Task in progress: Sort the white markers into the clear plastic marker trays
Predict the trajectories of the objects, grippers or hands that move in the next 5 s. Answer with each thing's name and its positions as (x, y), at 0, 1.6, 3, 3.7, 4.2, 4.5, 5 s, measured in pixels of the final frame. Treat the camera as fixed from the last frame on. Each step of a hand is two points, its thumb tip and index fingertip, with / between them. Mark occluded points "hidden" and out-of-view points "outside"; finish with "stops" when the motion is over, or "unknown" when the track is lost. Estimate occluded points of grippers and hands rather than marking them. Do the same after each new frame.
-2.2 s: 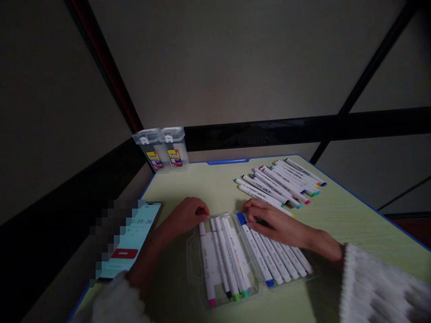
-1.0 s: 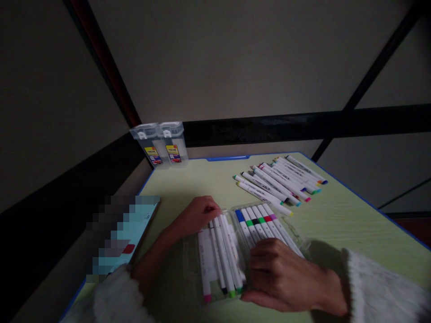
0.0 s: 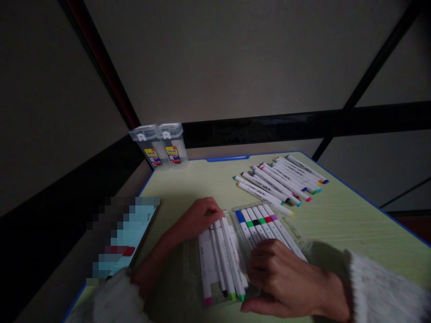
white marker with mint green end: (234, 256) (241, 251) stops
left hand: (221, 215)/(222, 222) (225, 216)/(229, 222) (223, 216)/(226, 224) (223, 213)/(222, 223) (219, 212)/(220, 219) (218, 215)/(217, 219) (213, 210)/(214, 217)
right hand: (243, 312)/(261, 291) (260, 294)/(262, 291) (258, 261)/(246, 263) (252, 281)/(232, 256) (253, 285)/(232, 257) (255, 292)/(232, 260) outside/(227, 293)

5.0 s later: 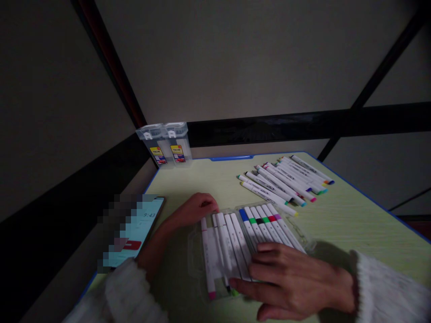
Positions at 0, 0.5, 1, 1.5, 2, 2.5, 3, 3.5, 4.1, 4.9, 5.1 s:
white marker with lime end: (227, 253) (227, 253) (227, 253) (222, 253) (216, 255) (215, 255) stops
left hand: (217, 207)/(217, 214) (222, 212)/(218, 216) (223, 216)/(218, 217) (218, 216)/(213, 215) (216, 216)/(211, 215) (212, 215)/(210, 214) (213, 215)/(211, 213) (213, 215)/(212, 214) (216, 209)/(220, 212) stops
right hand: outside/(230, 287) outside/(236, 297) outside/(234, 295) outside/(227, 289) outside/(223, 289) (243, 299)/(223, 288) (242, 289)/(219, 276) (242, 289)/(220, 276) (242, 295)/(224, 274) (243, 294)/(226, 274) (242, 296)/(227, 276)

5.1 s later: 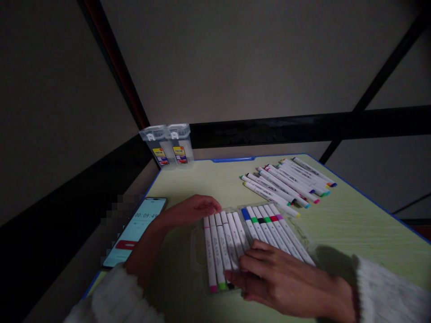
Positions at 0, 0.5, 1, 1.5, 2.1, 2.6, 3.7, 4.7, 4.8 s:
left hand: (220, 212)/(222, 215) (219, 213)/(223, 217) (214, 212)/(215, 216) (211, 215)/(213, 218) (208, 215)/(210, 219) (219, 216)/(222, 217) (230, 219)/(236, 216) (250, 246)/(260, 227) (251, 248)/(260, 228)
right hand: (243, 298)/(228, 278) (243, 297)/(227, 277) (243, 299)/(226, 276) (243, 299)/(228, 278) (243, 299)/(227, 277) (243, 298)/(226, 278) (244, 301)/(226, 277) (266, 214)/(250, 210) (266, 214)/(250, 210)

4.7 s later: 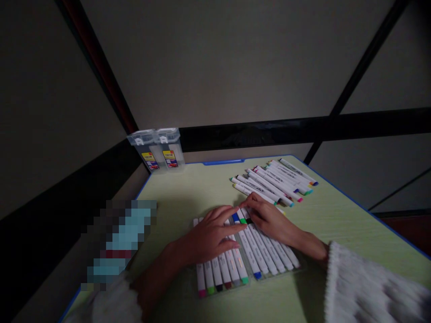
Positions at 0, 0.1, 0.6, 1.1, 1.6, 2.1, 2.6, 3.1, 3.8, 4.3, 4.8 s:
left hand: (240, 248)/(249, 228) (240, 250)/(249, 229) (244, 259)/(254, 238) (255, 295)/(265, 250) stops
right hand: (255, 215)/(240, 211) (255, 215)/(240, 212) (252, 214)/(240, 213) (251, 213)/(239, 212) (249, 216)/(234, 213) (251, 214)/(236, 213) (264, 204)/(249, 206) (266, 204)/(254, 209) (256, 209)/(255, 206) (258, 231)/(255, 206) (263, 238)/(256, 207)

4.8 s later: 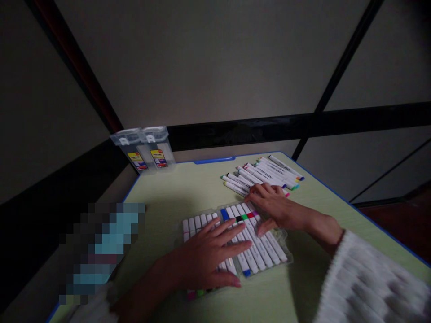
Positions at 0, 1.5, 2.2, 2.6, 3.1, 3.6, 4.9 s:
clear plastic marker case: (234, 248) (234, 248) (234, 248) (234, 248) (232, 245) (228, 244) (232, 215)
white marker with lime end: (192, 228) (192, 228) (192, 228) (192, 228) (192, 228) (193, 261) (211, 237)
white marker with mint green end: (230, 266) (230, 266) (230, 266) (230, 266) (230, 266) (221, 249) (229, 220)
white marker with black end: (198, 223) (198, 223) (198, 223) (198, 223) (198, 223) (200, 257) (216, 232)
left hand: (244, 294)/(254, 245) (189, 203)/(187, 213) (189, 209)/(186, 218) (189, 210)/(187, 218) (188, 211)/(185, 221) (186, 212)/(182, 221) (191, 206)/(189, 212)
right hand: (253, 234)/(246, 204) (250, 214)/(249, 208) (256, 210)/(243, 211) (257, 211)/(242, 210) (268, 209)/(262, 207) (266, 210)/(258, 204) (261, 184)/(259, 172)

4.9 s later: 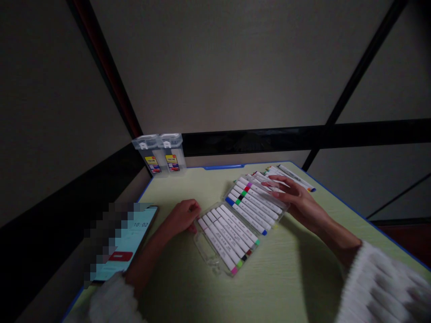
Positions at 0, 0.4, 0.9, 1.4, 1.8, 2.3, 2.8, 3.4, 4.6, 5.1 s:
clear plastic marker case: (242, 220) (244, 215) (244, 213) (243, 214) (230, 233) (231, 236) (230, 237) (232, 230) (240, 219) (239, 220)
left hand: (201, 209)/(199, 215) (205, 210)/(203, 216) (205, 210)/(203, 216) (207, 210)/(204, 216) (200, 205)/(200, 211) (203, 202)/(202, 212) (208, 210)/(206, 217) (210, 211)/(210, 211) (213, 200)/(214, 207) (209, 198)/(212, 202)
right hand: (272, 192)/(270, 180) (263, 197)/(265, 183) (253, 209)/(255, 181) (267, 200)/(261, 181) (252, 239)/(239, 217) (242, 282)/(223, 255) (235, 283)/(221, 260) (231, 269)/(221, 258) (260, 204)/(252, 208) (262, 200)/(256, 209)

